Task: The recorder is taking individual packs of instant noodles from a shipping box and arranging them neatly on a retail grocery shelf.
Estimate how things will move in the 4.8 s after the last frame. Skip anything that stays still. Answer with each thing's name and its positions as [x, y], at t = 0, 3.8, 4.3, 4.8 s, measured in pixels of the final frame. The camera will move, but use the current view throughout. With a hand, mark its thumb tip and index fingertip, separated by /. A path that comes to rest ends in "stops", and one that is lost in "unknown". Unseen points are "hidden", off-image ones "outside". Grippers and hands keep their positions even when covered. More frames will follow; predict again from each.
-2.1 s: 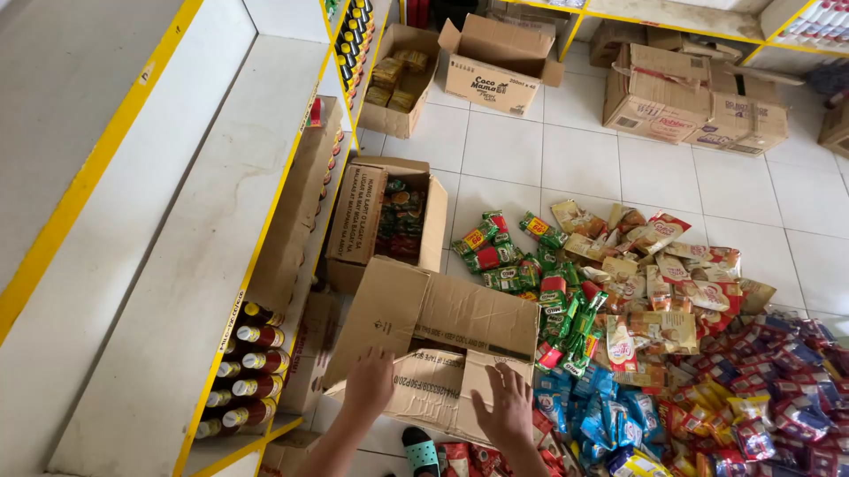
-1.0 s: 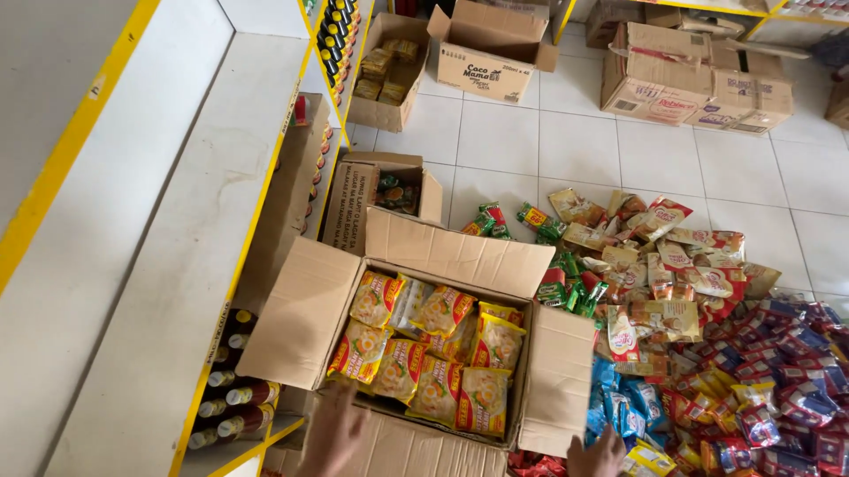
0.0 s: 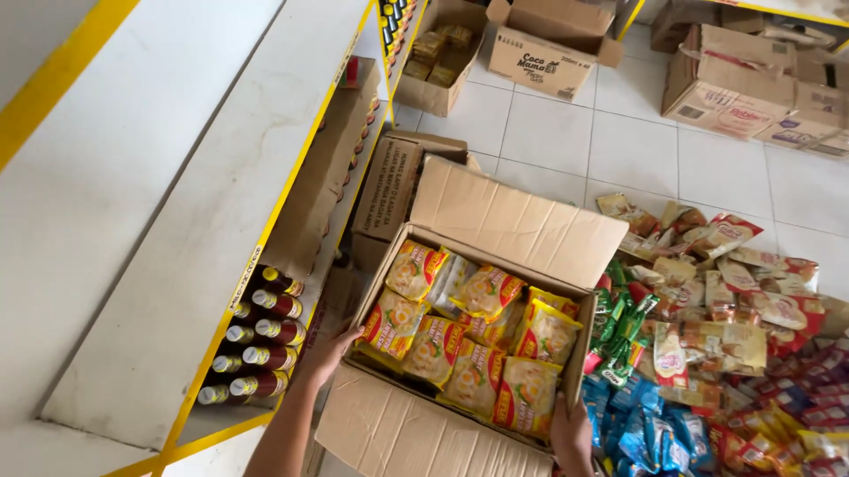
cardboard box of noodle packs: [471, 342] [385, 441] [393, 464] [384, 420]
left hand: [359, 328]/[364, 322] outside outside outside

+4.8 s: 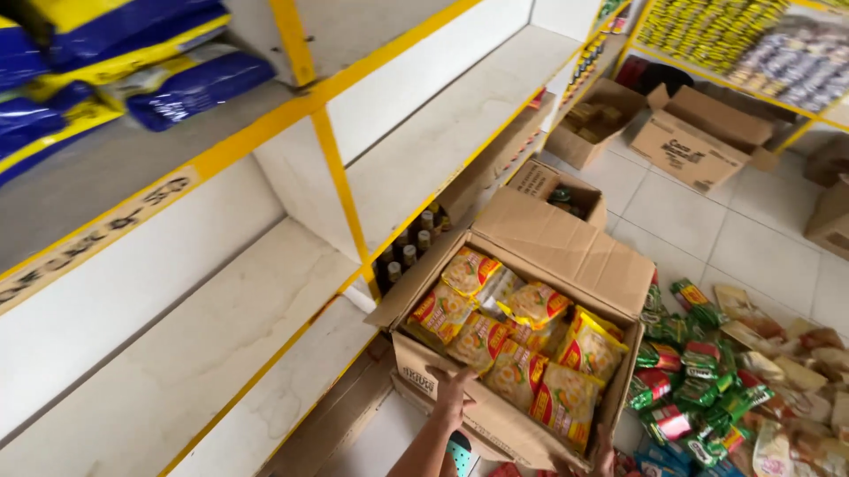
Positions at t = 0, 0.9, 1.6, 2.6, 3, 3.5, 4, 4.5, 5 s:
yellow instant noodle pack: [566, 401] [566, 401] [576, 383] [499, 374] [381, 379] [345, 333] [338, 319] [335, 312] [331, 306]
left hand: [473, 370]/[423, 370] [547, 396]/[543, 381] [558, 408]/[546, 373] [457, 408]/[451, 376] [364, 426]/[342, 400] [334, 361]/[320, 346] [331, 339]/[320, 331] [328, 333]/[321, 329] [340, 354]/[328, 344]
right hand: [555, 449]/[604, 424] [601, 433]/[625, 415] [578, 429]/[600, 412] [513, 414]/[533, 386] [387, 415]/[399, 383] [351, 352]/[358, 329] [343, 327]/[343, 311] [343, 318]/[340, 308] [359, 373]/[362, 356]

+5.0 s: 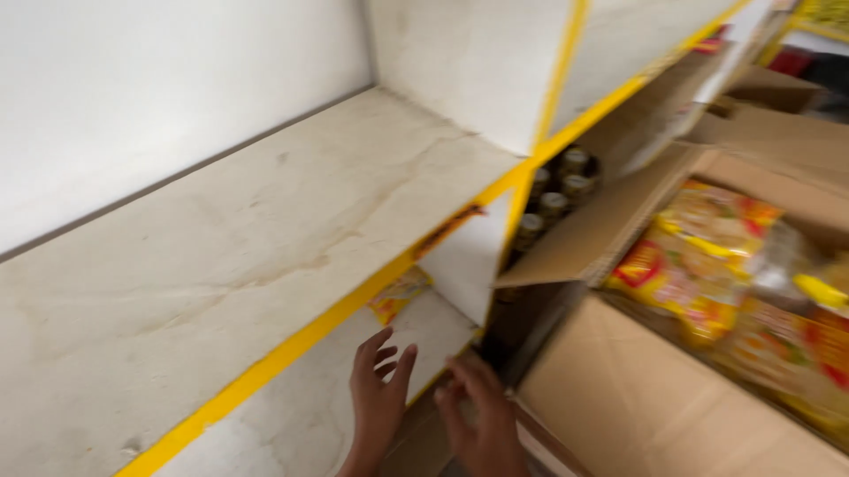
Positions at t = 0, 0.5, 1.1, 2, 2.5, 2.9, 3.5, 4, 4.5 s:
yellow instant noodle pack: outside outside outside outside outside [817, 394] [422, 405] [407, 357] [410, 363]
left hand: [411, 352]/[391, 333] outside/[764, 399] outside outside outside outside [408, 472]/[367, 423] [402, 399]/[370, 378] [402, 390]/[369, 374]
right hand: [446, 396]/[454, 362] outside outside outside outside outside [454, 445]/[454, 392] [427, 371]/[417, 341] [424, 363]/[416, 339]

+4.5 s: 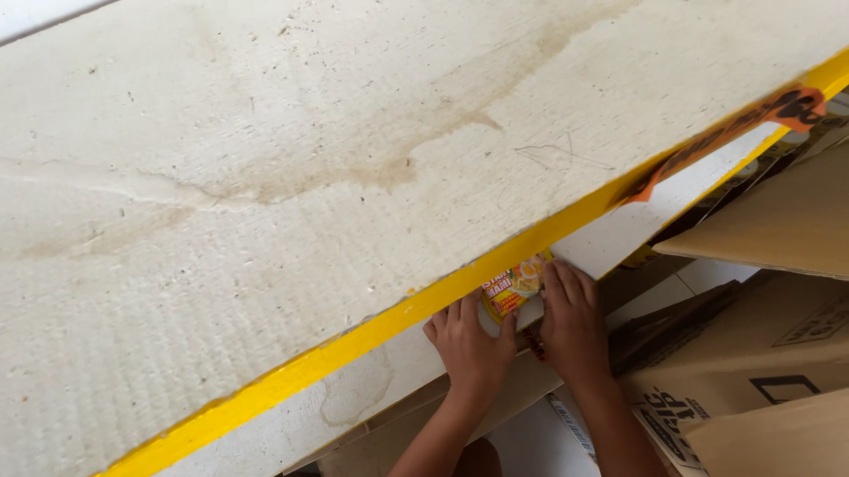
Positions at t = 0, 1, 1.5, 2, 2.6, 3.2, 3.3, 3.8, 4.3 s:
yellow instant noodle pack: [516, 285] [533, 249] stops
yellow instant noodle pack: hidden hidden hidden outside hidden hidden hidden outside [477, 269]
right hand: [546, 294]/[546, 263] outside unknown

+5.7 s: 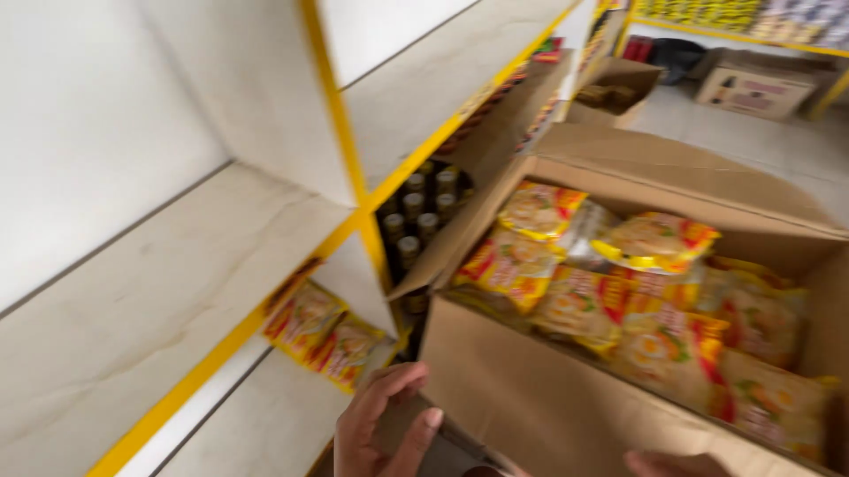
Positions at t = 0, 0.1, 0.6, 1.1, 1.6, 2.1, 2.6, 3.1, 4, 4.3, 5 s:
yellow instant noodle pack: [667, 352] [667, 352] [671, 367] [684, 371] [702, 373] [693, 319] [573, 392] [376, 410] [332, 366] [345, 359] [345, 359]
left hand: [435, 409]/[420, 368] [520, 412]/[502, 357] [701, 378]/[668, 340] [711, 354]/[709, 305] [736, 334]/[685, 304] [722, 348]/[695, 295] [541, 467]/[523, 424] outside/[317, 459] [318, 404]/[295, 394] [322, 411]/[282, 400] [431, 456]/[400, 389]

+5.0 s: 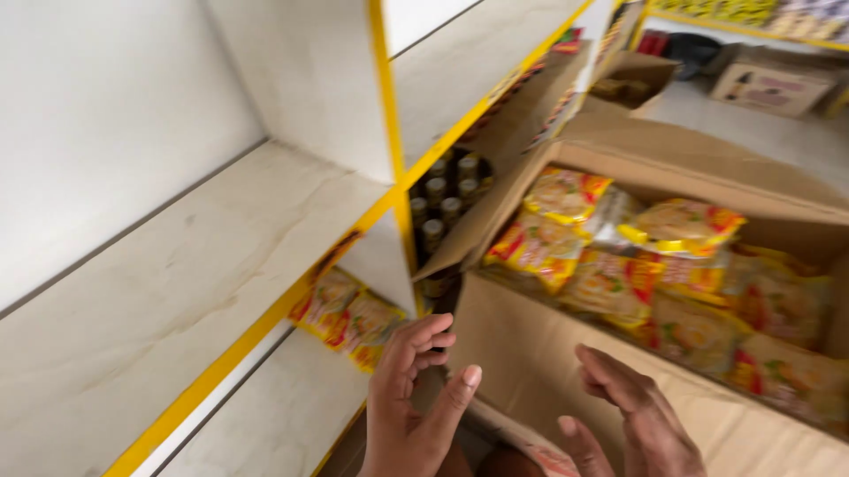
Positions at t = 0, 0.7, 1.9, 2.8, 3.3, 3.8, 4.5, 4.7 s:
yellow instant noodle pack: [692, 334] [738, 358] [815, 298] [680, 341] [377, 413] [280, 400] hidden hidden
left hand: [474, 371]/[445, 320] [791, 368]/[765, 340] [798, 314]/[757, 255] [658, 416]/[597, 327] outside/[314, 431] [270, 444]/[236, 426] [265, 419]/[266, 414] [265, 421]/[262, 415]
right hand: [566, 418]/[588, 357] outside outside [744, 415]/[777, 346] [406, 445]/[407, 387] [294, 422]/[280, 389] [286, 392]/[278, 378] [287, 392]/[277, 376]

